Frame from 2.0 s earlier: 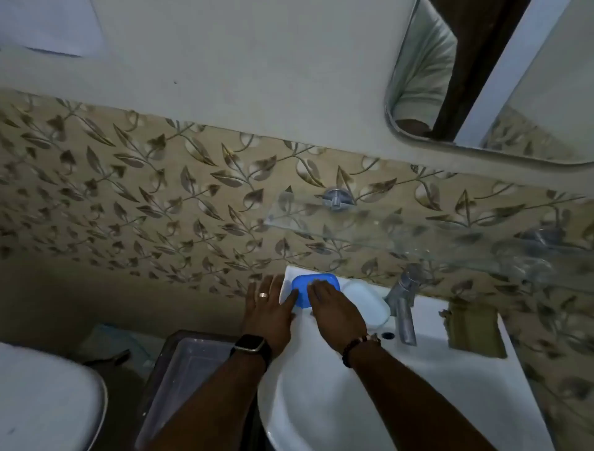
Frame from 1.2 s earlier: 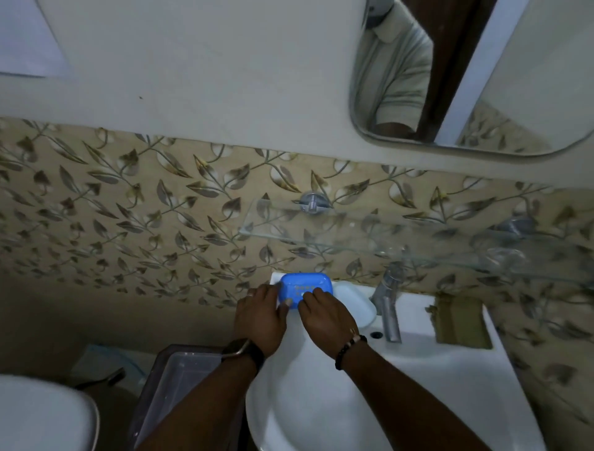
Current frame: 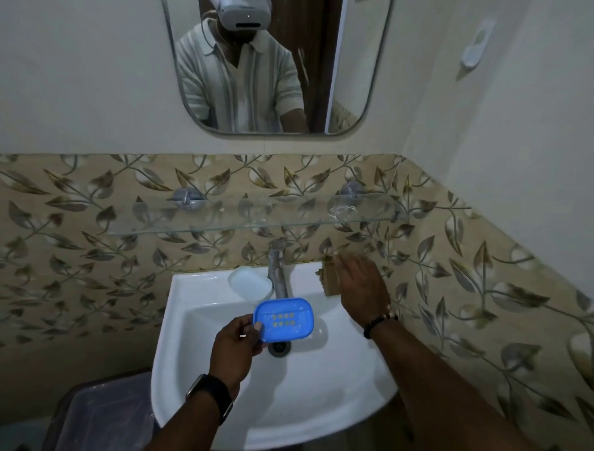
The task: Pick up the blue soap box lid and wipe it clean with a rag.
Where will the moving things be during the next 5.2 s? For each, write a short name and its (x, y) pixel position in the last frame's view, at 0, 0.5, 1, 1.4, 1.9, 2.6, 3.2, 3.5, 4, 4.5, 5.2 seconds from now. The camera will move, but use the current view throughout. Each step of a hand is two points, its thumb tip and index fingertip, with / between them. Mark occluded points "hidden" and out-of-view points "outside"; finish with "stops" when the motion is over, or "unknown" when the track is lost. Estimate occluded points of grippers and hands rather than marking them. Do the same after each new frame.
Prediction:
blue soap box lid: (283, 320) (283, 327) (282, 320) (277, 311) (256, 296) (262, 295) (278, 289) (271, 276) (271, 302) (273, 298) (282, 305)
olive-brown rag: (332, 276) (339, 272) (342, 267) (271, 307) (261, 294) (266, 284) (273, 308) (273, 323) hidden hidden (289, 296)
left hand: (259, 324)/(261, 319) (260, 334)/(262, 328) (260, 326)/(262, 319) (259, 318)/(261, 311) (238, 310)/(240, 300) (243, 302)/(247, 294) (253, 302)/(251, 293) (241, 288)/(241, 283) (269, 309)/(270, 304) (257, 306)/(260, 299) (260, 308)/(258, 301)
right hand: (353, 269)/(340, 257) (340, 288)/(335, 271) (357, 272)/(351, 267) (282, 328)/(265, 316) (275, 324)/(244, 312) (258, 313)/(247, 303) (281, 307)/(272, 311) (291, 338)/(270, 329) (285, 305)/(274, 307) (278, 311)/(263, 316) (309, 301)/(298, 298)

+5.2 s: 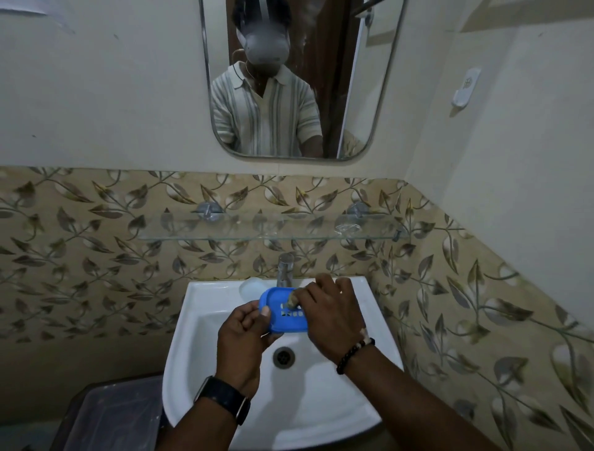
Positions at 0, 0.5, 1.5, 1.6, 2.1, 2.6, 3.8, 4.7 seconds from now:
blue soap box lid: (288, 310) (274, 315) (288, 318) (288, 318) (299, 283) (306, 306) (291, 281) (293, 288)
olive-brown rag: (294, 301) (281, 329) (300, 308) (292, 309) (335, 285) (310, 273) (305, 275) (306, 277)
left hand: (267, 310)/(266, 305) (258, 310)/(254, 302) (284, 309)/(287, 312) (285, 309)/(289, 311) (269, 293)/(282, 290) (287, 287)/(291, 289) (277, 289)/(289, 287) (273, 293)/(281, 291)
right hand: (312, 307)/(303, 304) (299, 346)/(278, 328) (309, 309)/(291, 295) (304, 314)/(281, 296) (322, 282)/(322, 268) (318, 282)/(303, 262) (315, 297)/(299, 290) (319, 296)/(303, 280)

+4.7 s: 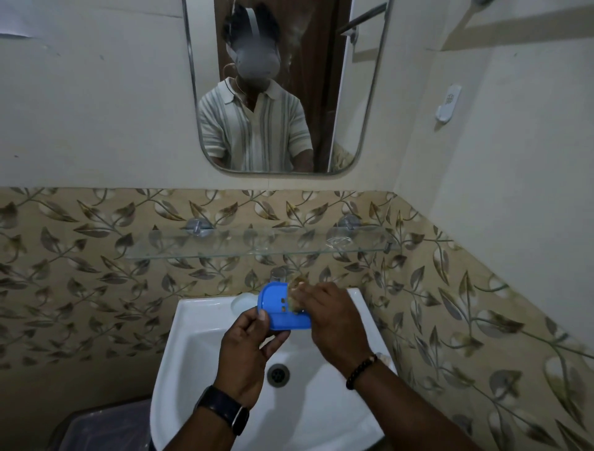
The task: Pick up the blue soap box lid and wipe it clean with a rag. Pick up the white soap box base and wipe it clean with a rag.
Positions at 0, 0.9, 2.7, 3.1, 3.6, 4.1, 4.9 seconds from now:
blue soap box lid: (284, 306) (284, 303) (272, 328) (244, 314) (191, 320) (198, 311) (204, 311)
olive-brown rag: (297, 294) (309, 328) (342, 303) (346, 304) stops
left hand: (264, 312)/(273, 309) (260, 314)/(270, 301) (255, 332)/(249, 311) (223, 322)/(215, 304) (164, 329)/(159, 312) (185, 324)/(171, 308) (203, 328)/(183, 303)
right hand: (311, 313)/(295, 297) (316, 312)/(306, 282) (342, 310)/(342, 290) (275, 300)/(274, 287) (197, 328)/(198, 333) (209, 316)/(204, 318) (222, 314)/(219, 310)

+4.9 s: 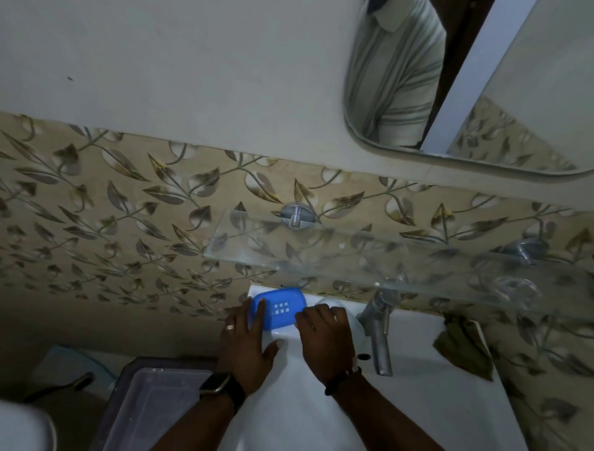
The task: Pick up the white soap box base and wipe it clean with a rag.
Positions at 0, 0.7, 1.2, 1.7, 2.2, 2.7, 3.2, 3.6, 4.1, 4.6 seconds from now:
white soap box base: (347, 322) (347, 322) (352, 360) (395, 370) (422, 378) (400, 384) (411, 395) (401, 407) (391, 391) (387, 403)
olive-brown rag: (464, 347) (464, 347) (464, 347) (464, 347) (464, 347) (464, 347) (464, 347) (458, 339) (459, 377) (406, 408)
left hand: (280, 339)/(259, 299) (294, 359)/(287, 339) (331, 364)/(330, 361) (421, 413)/(403, 386) (462, 426)/(436, 385) (381, 393)/(384, 385) (383, 405)/(382, 385) (371, 415)/(371, 393) (362, 401)/(367, 385) (373, 411)/(371, 388)
right hand: (306, 327)/(301, 321) (342, 374)/(331, 368) (357, 411)/(346, 410) (397, 422)/(387, 423) (417, 419)/(409, 405) (462, 419)/(447, 387) (460, 350)/(476, 316) (461, 360)/(456, 352) (482, 399)/(462, 378) (444, 435)/(413, 419)

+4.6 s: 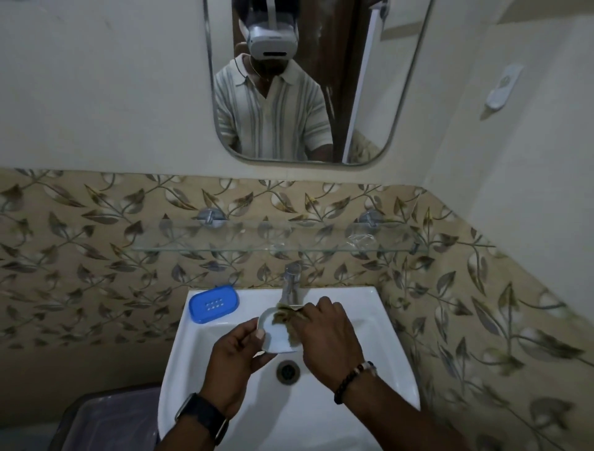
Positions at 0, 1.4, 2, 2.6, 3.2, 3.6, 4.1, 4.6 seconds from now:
white soap box base: (282, 330) (272, 332) (287, 326) (281, 341) (305, 306) (300, 325) (281, 319) (302, 315)
olive-brown rag: (289, 323) (264, 347) (328, 298) (295, 338) (328, 321) (313, 309) (289, 323) (334, 320)
left hand: (265, 329)/(269, 320) (243, 323)/(245, 304) (271, 336)/(267, 348) (282, 329)/(280, 345) (296, 333)/(298, 347) (287, 304)/(288, 320) (283, 305)/(294, 308) (285, 317)/(284, 320)
right hand: (314, 334)/(297, 333) (271, 363)/(260, 338) (312, 308)/(318, 286) (304, 327)/(288, 303) (320, 299)/(314, 289) (311, 301)/(302, 293) (303, 319)/(289, 291) (336, 291)/(321, 298)

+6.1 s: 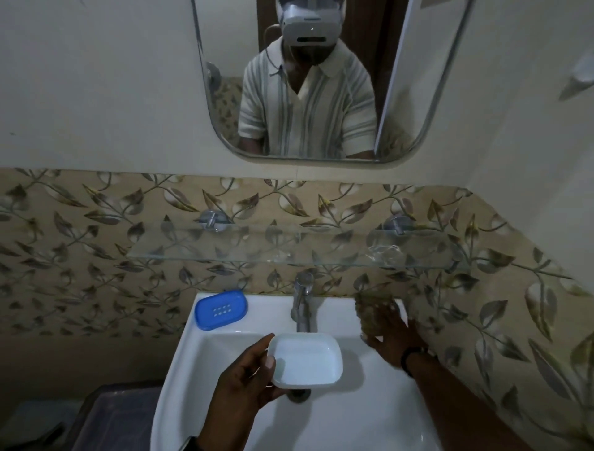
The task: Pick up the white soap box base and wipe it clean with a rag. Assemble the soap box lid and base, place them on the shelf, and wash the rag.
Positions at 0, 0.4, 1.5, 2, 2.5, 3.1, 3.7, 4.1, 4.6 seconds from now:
blue soap box lid: (221, 310) (221, 310) (221, 310) (221, 314) (210, 293) (236, 338) (266, 344) (266, 355) (275, 344)
white soap box base: (304, 360) (311, 356) (133, 415) (106, 413) (129, 376) (202, 330) (220, 352) (252, 322) (269, 325)
olive-brown rag: (372, 314) (373, 315) (386, 314) (386, 314) (386, 314) (386, 314) (386, 314) (386, 314) hidden
left hand: (275, 362)/(276, 340) (281, 360)/(282, 335) (90, 438)/(105, 405) (55, 438)/(73, 403) (86, 391)/(100, 363) (196, 345)/(200, 316) (212, 349)/(228, 322) (238, 373)/(222, 316) (243, 370)/(228, 286)
right hand: (359, 329)/(375, 304) (359, 330)/(376, 302) (211, 316)/(209, 275) (227, 339)/(216, 318) (228, 305)/(220, 293) (243, 309)/(229, 297) (268, 317)/(263, 309) (262, 338)/(275, 281) (283, 373)/(294, 301)

